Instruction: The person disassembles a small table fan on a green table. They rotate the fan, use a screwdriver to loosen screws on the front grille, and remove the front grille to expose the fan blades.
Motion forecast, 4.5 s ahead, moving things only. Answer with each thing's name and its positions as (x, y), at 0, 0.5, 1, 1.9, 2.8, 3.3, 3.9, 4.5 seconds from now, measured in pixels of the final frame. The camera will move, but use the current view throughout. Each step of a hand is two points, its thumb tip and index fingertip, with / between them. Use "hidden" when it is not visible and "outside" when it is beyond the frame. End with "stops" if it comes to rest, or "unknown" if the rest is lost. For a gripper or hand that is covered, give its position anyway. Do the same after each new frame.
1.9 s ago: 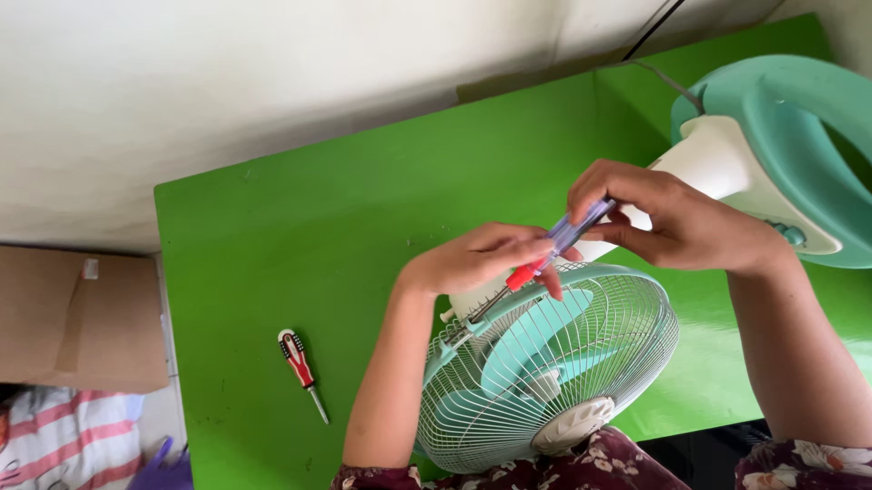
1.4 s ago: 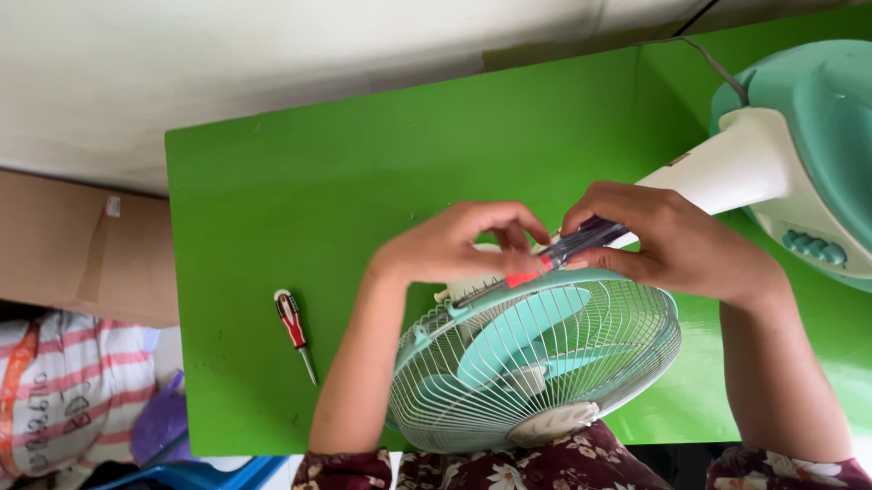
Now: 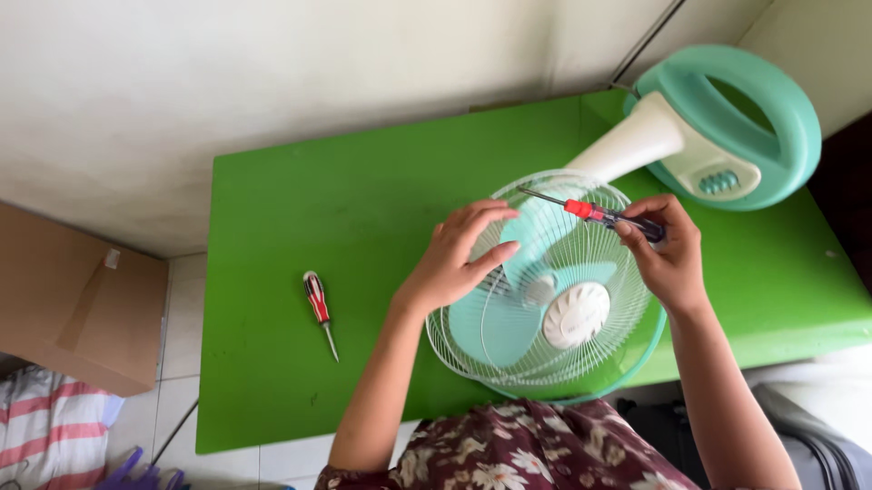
screwdriver with purple handle and red collar: (594, 214) (600, 273) (634, 363) outside (278, 374) (268, 373) (253, 369) (253, 369)
left hand: (512, 245)/(510, 213) (531, 315)/(514, 276) (499, 393)/(459, 369) (301, 468)/(316, 454) (300, 400)/(291, 369) (290, 404)/(283, 365) (306, 414)/(300, 373) (408, 475)/(413, 435)
right hand: (616, 225)/(629, 213) (621, 277)/(629, 268) (649, 356)/(655, 345) (357, 478)/(353, 458) (298, 384)/(307, 375) (293, 402)/(306, 374) (355, 469)/(372, 450) outside

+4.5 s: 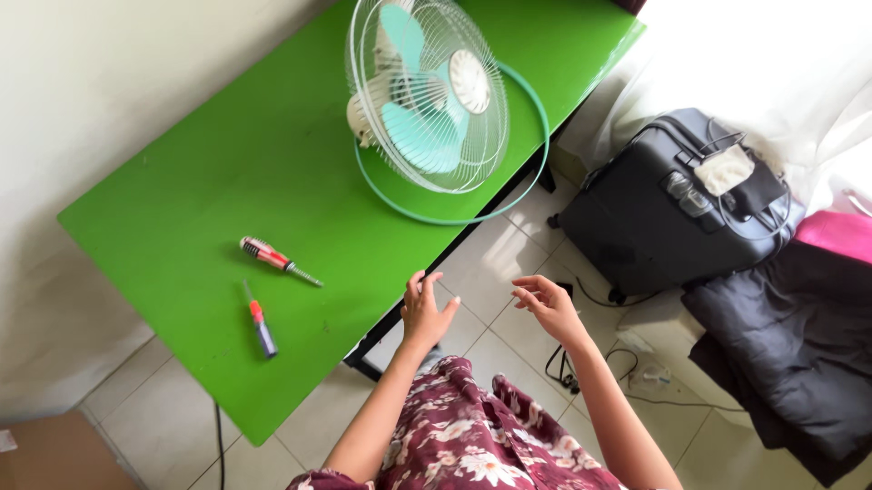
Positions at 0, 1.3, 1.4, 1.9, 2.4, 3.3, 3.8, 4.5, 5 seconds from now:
teal plastic fan grille ring: (451, 140) (483, 146) (487, 146) (489, 98) (476, 45) (566, 56) (565, 50) (628, 5) outside
left hand: (457, 301)/(439, 274) (450, 241)/(446, 247) (451, 245)/(448, 250) (437, 219)/(429, 220) (398, 183)/(388, 180) (457, 131)/(420, 117) (511, 120)/(520, 126) (622, 51)/(612, 60) (666, 44)/(651, 36)
right hand: (519, 290)/(514, 283) (560, 106)/(551, 119) (562, 80)/(554, 93) outside/(567, 9) outside outside outside (653, 17)/outside (701, 8)/outside

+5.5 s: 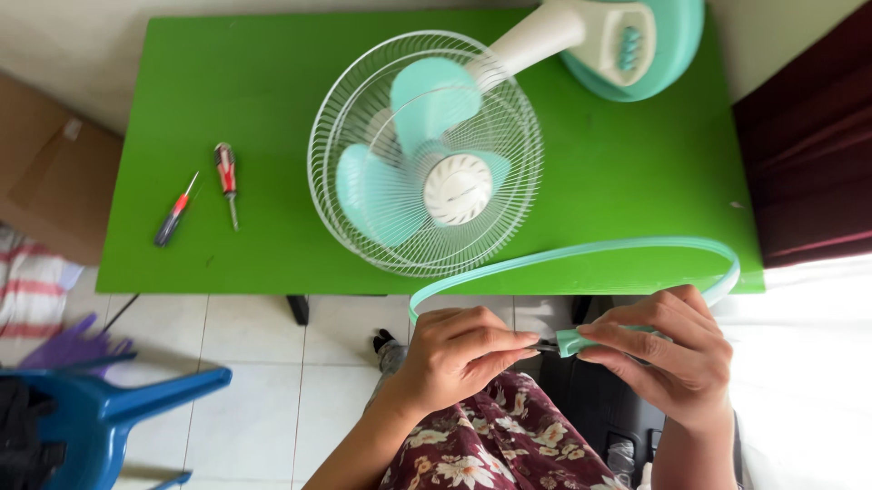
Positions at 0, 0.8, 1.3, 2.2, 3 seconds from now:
teal plastic fan grille ring: (575, 293) (451, 290) (641, 262) (669, 140) (638, 155)
left hand: (530, 355)/(529, 340) (422, 333)/(413, 314) (580, 303)/(583, 282) (623, 205)/(634, 179) (570, 237)/(574, 221)
right hand: (580, 359)/(589, 327) (446, 335)/(441, 316) (595, 309)/(605, 293) (638, 204)/(654, 196) (587, 238)/(594, 233)

